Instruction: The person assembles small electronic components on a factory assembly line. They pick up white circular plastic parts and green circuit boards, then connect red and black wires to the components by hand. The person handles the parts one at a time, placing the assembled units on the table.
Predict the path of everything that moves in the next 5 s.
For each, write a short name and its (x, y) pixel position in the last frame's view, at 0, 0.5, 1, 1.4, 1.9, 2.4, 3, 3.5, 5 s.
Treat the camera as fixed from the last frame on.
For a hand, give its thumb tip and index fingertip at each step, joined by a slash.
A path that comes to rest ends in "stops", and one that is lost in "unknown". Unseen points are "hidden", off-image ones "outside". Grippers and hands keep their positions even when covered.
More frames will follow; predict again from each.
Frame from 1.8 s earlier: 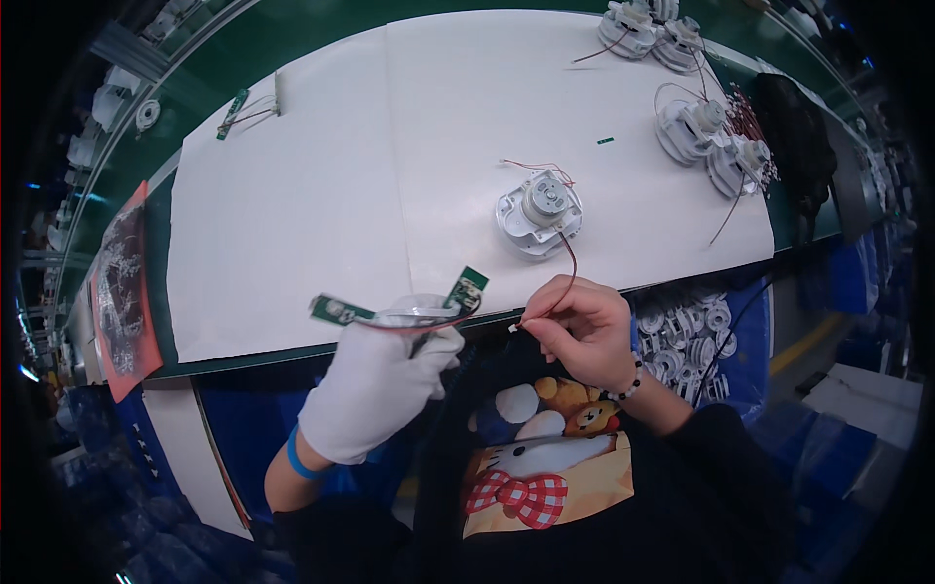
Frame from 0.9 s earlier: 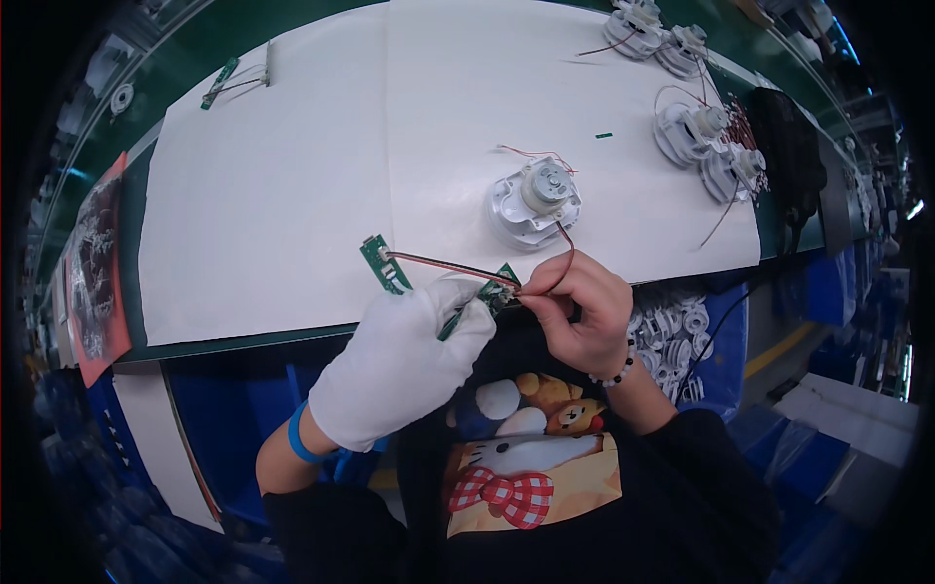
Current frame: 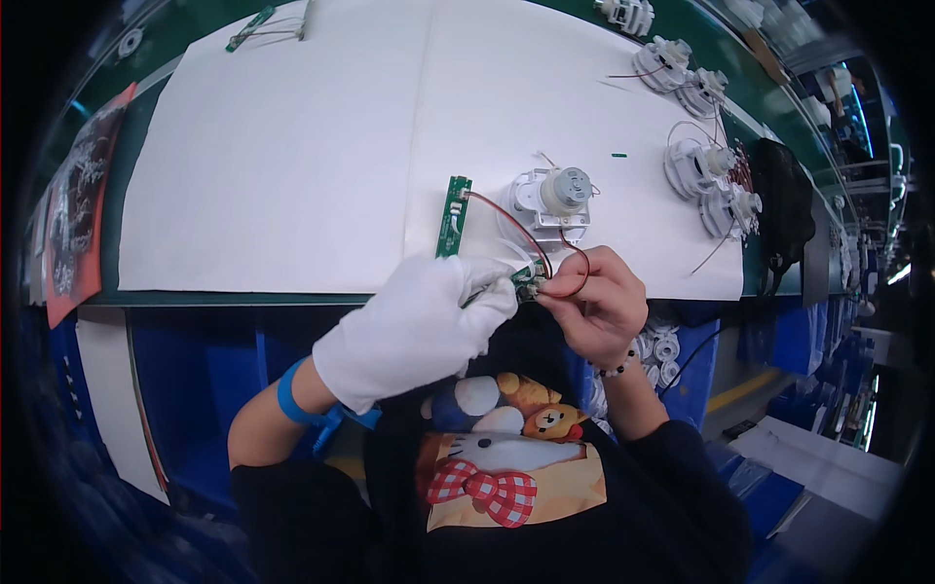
white round plastic motor assembly: (548, 207) (548, 207) (548, 207) (548, 207) (548, 207) (548, 207) (548, 207) (548, 207) outside
wired pair of green circuit boards: (491, 248) (474, 281) (471, 291) (430, 284) (436, 267) (427, 251) (430, 268) (431, 278) outside
left hand: (504, 297)/(503, 311) (511, 313)/(502, 320) (509, 326)/(499, 336) (463, 320)/(463, 324) (462, 304)/(467, 305) (465, 278)/(472, 254) (473, 286)/(492, 232) (470, 297)/(490, 240) outside
right hand: (535, 293)/(553, 286) (535, 314)/(517, 284) (537, 315)/(514, 285) (597, 150)/(599, 178) (543, 132)/(543, 130) (555, 236)/(550, 229) (537, 238)/(537, 233) (540, 238)/(535, 238) (553, 190)/(551, 183)

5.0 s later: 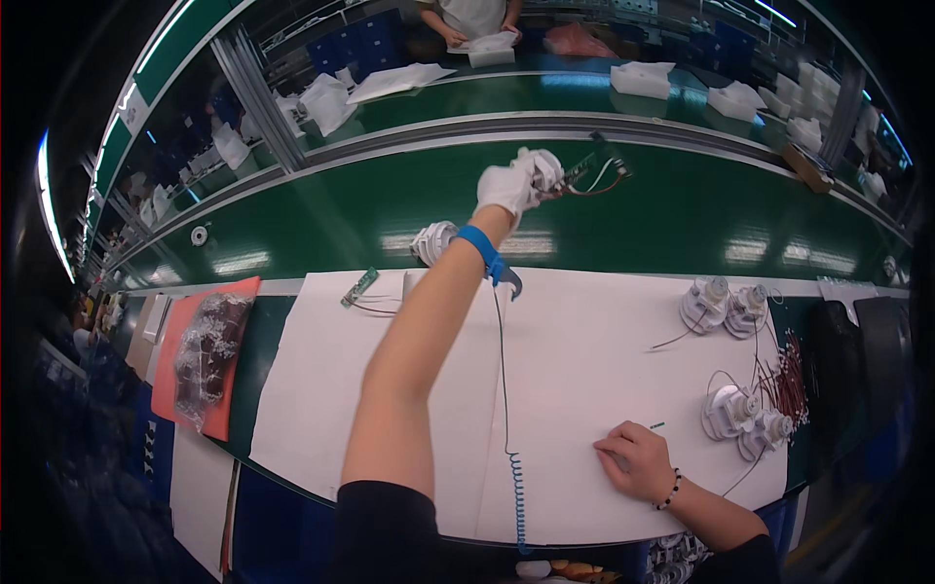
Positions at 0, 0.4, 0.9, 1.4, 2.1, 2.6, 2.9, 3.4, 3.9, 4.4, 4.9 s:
white round plastic motor assembly: (538, 174) (506, 340) stops
wired pair of green circuit boards: (596, 166) (354, 304) stops
white round plastic motor assembly: (434, 242) (427, 245) (598, 380) (596, 455) (633, 451) (624, 430) (615, 420) (615, 417) (614, 415) (613, 413) (622, 410)
red and black wire: hidden hidden hidden hidden (825, 378) (644, 478) (643, 474) (640, 466) (644, 473) (644, 472) (651, 445)
left hand: (530, 154)/(534, 176) (435, 239)/(419, 233) (589, 409)/(615, 400) (603, 529)/(606, 499) (624, 434)/(617, 422) (612, 426)/(647, 399) (608, 431)/(634, 388) (608, 434)/(637, 385) (613, 435)/(638, 386) (610, 430)/(633, 384) (621, 421)/(642, 375)
right hand: (604, 452)/(602, 449) (597, 451)/(598, 449) (795, 380)/(802, 377) (802, 376)/(805, 369) (848, 355)/(846, 347) (632, 460)/(629, 461) (625, 430)/(620, 435) (626, 439)/(622, 440) (629, 434)/(623, 436) (628, 432)/(623, 435) (641, 416)/(633, 416)

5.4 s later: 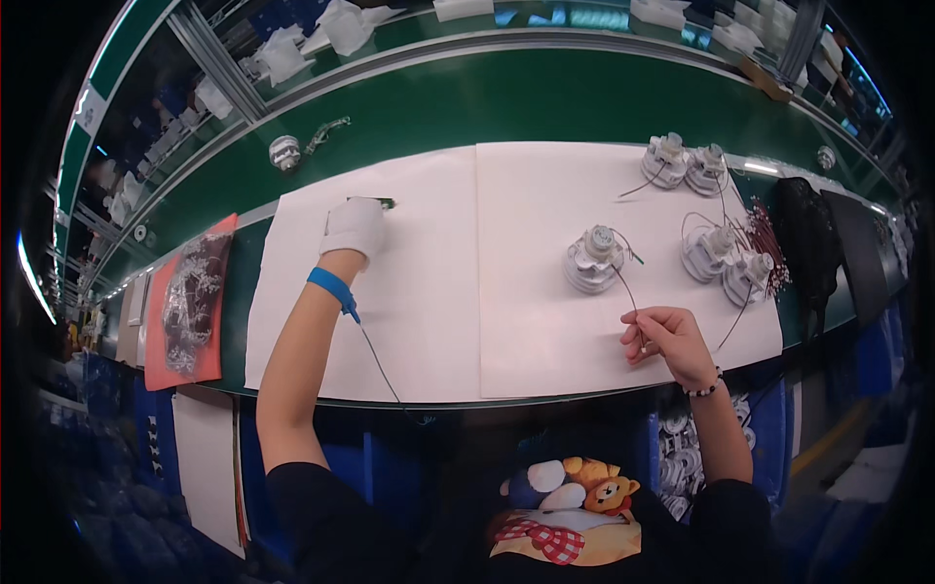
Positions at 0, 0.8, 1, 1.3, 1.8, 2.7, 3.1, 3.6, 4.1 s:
wired pair of green circuit boards: (374, 206) (378, 254) (403, 262) (541, 324) (545, 323) (538, 327) (552, 335) (541, 334) (543, 338)
red and black wire: (631, 296) (625, 304) (621, 302) (608, 303) (613, 301) (608, 302) (615, 305) (602, 304) (607, 309)
left hand: (374, 221)/(365, 227) (376, 275)/(364, 271) (423, 279)/(413, 285) (561, 341)/(551, 349) (572, 340)/(567, 348) (568, 338)/(573, 342) (571, 343)/(578, 348) (554, 343)/(558, 344) (565, 353)/(564, 344)
right hand: (639, 318)/(623, 323) (614, 344)/(607, 347) (604, 344)/(600, 347) (584, 341)/(585, 337) (586, 338)/(587, 334) (584, 341)/(586, 340) (599, 346)/(585, 328) (606, 353)/(597, 339) (637, 320)/(626, 314)

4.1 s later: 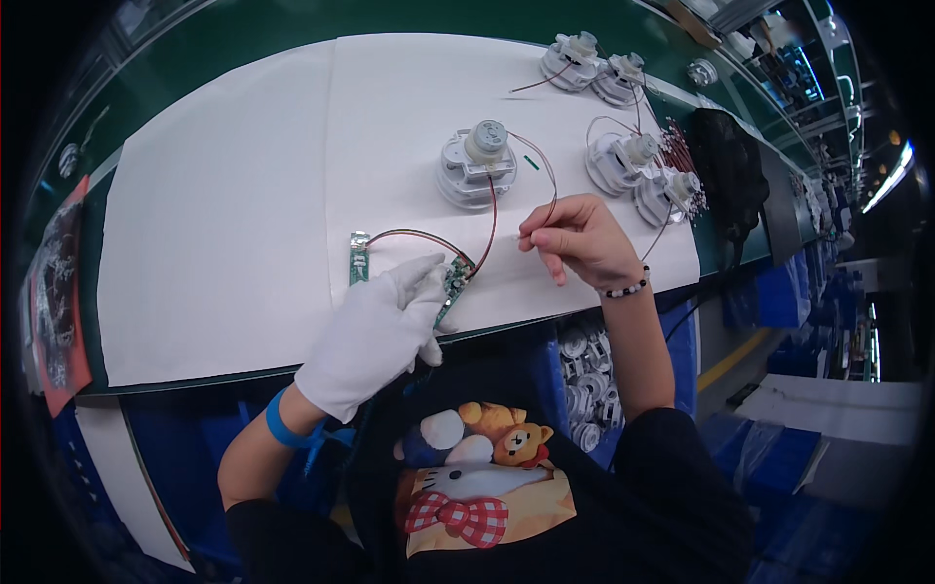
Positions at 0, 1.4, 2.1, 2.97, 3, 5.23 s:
white round plastic motor assembly: (478, 165) (478, 165) (478, 165) (478, 165) (478, 165) (217, 44)
wired pair of green circuit boards: (411, 266) (421, 268) (424, 269) (360, 264) (356, 264) (282, 74)
red and black wire: (494, 223) (506, 208) (505, 204) hidden hidden hidden
left hand: (441, 283)/(439, 270) (454, 285)/(454, 276) (456, 292)/(458, 277) (400, 303)/(407, 277) (400, 314)/(407, 284) (242, 11)/(223, 37)
right hand: (535, 236)/(518, 229) (491, 253)/(489, 243) (487, 253)/(486, 242) (450, 258)/(463, 241) (446, 259)/(460, 241) (505, 170)/(506, 176)

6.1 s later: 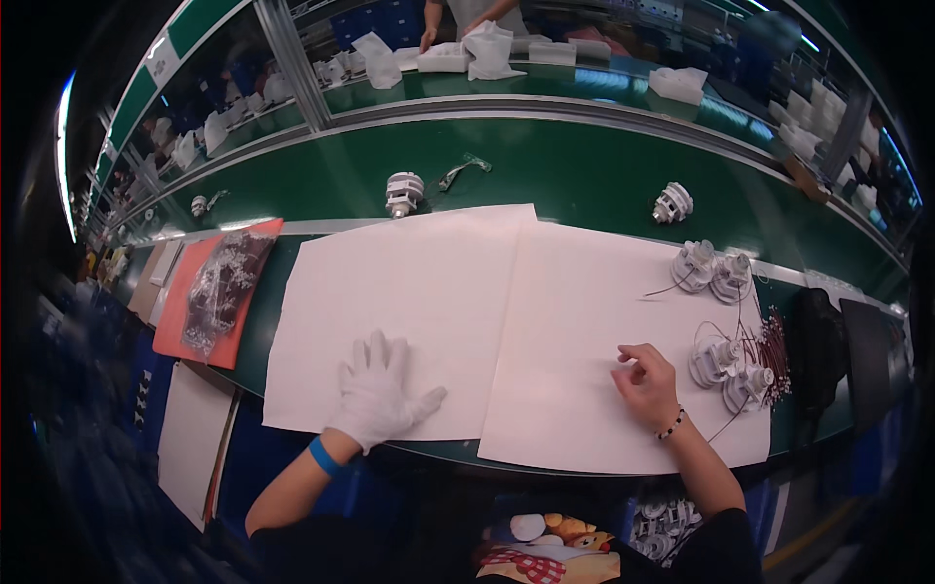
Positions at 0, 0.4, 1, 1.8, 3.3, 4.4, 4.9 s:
large white paper sheet: (397, 321) (378, 340) (218, 421) hidden hidden hidden hidden
left hand: (432, 384)/(395, 336) (282, 378)/(251, 388) (183, 531)/(188, 527) (266, 384)/(262, 375) (449, 279)/(444, 227) (582, 275)/(588, 263) (626, 460)/(634, 426)
right hand: (614, 378)/(620, 358) (514, 475)/(486, 428) (530, 459)/(521, 390) (538, 367)/(510, 336) (690, 541)/(683, 552) (511, 447)/(518, 439) (663, 368)/(653, 400)

